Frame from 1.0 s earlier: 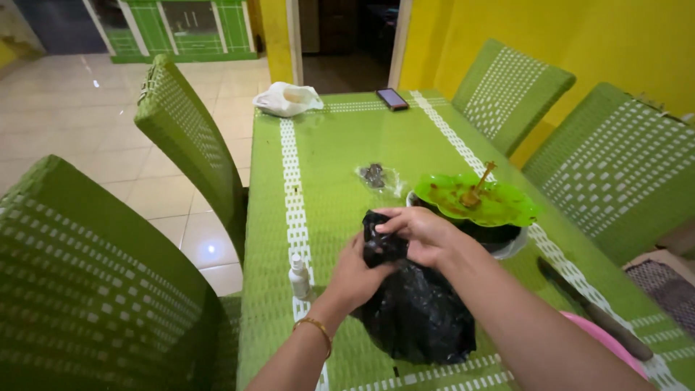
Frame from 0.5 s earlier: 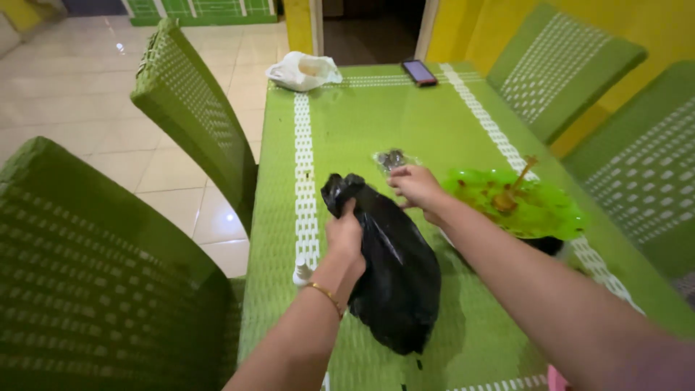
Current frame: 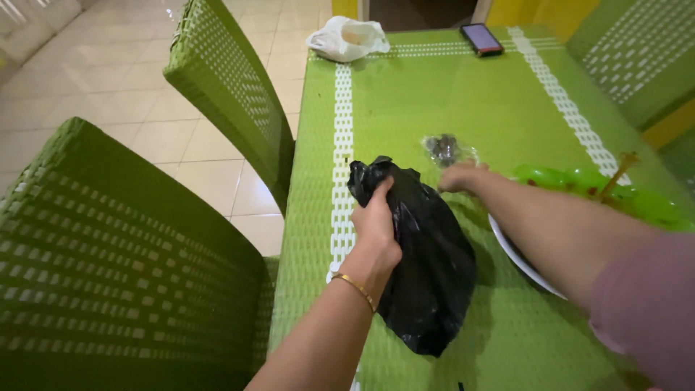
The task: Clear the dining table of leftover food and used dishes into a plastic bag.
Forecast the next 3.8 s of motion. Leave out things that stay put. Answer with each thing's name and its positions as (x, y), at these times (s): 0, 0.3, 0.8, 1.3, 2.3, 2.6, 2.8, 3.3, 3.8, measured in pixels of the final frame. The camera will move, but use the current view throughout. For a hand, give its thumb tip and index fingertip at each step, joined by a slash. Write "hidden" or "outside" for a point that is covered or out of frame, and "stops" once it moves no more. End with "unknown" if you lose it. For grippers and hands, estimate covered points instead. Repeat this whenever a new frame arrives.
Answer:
black plastic bag: (426, 261) (425, 263) (426, 287) (450, 315) (444, 319) (437, 323) (436, 325) (433, 329) (433, 335)
small clear plastic wrapper with dark scraps: (445, 150) (437, 156) (428, 187) (483, 262) (457, 223) (445, 226) (445, 229) (447, 237) (444, 243)
stack of dishes (white plate, black bowl, green plate, spoon): (597, 206) (597, 206) (597, 206) (597, 206) (546, 245) (538, 247) (537, 248) (531, 251) (532, 256)
left hand: (386, 177)/(387, 181) (388, 186)/(387, 187) (383, 193)/(389, 193) (456, 214)/(470, 222) (440, 212)/(456, 209) (436, 214)/(448, 215) (441, 216)/(452, 217) (457, 248)/(463, 248) (455, 233)/(459, 239)
right hand: (437, 190)/(445, 178) (443, 172)/(448, 165) (434, 169)/(440, 180) (471, 259)/(476, 246) outside/(634, 243) outside/(631, 246) (690, 252)/(625, 251) (681, 254)/(619, 253) (684, 258)/(628, 255)

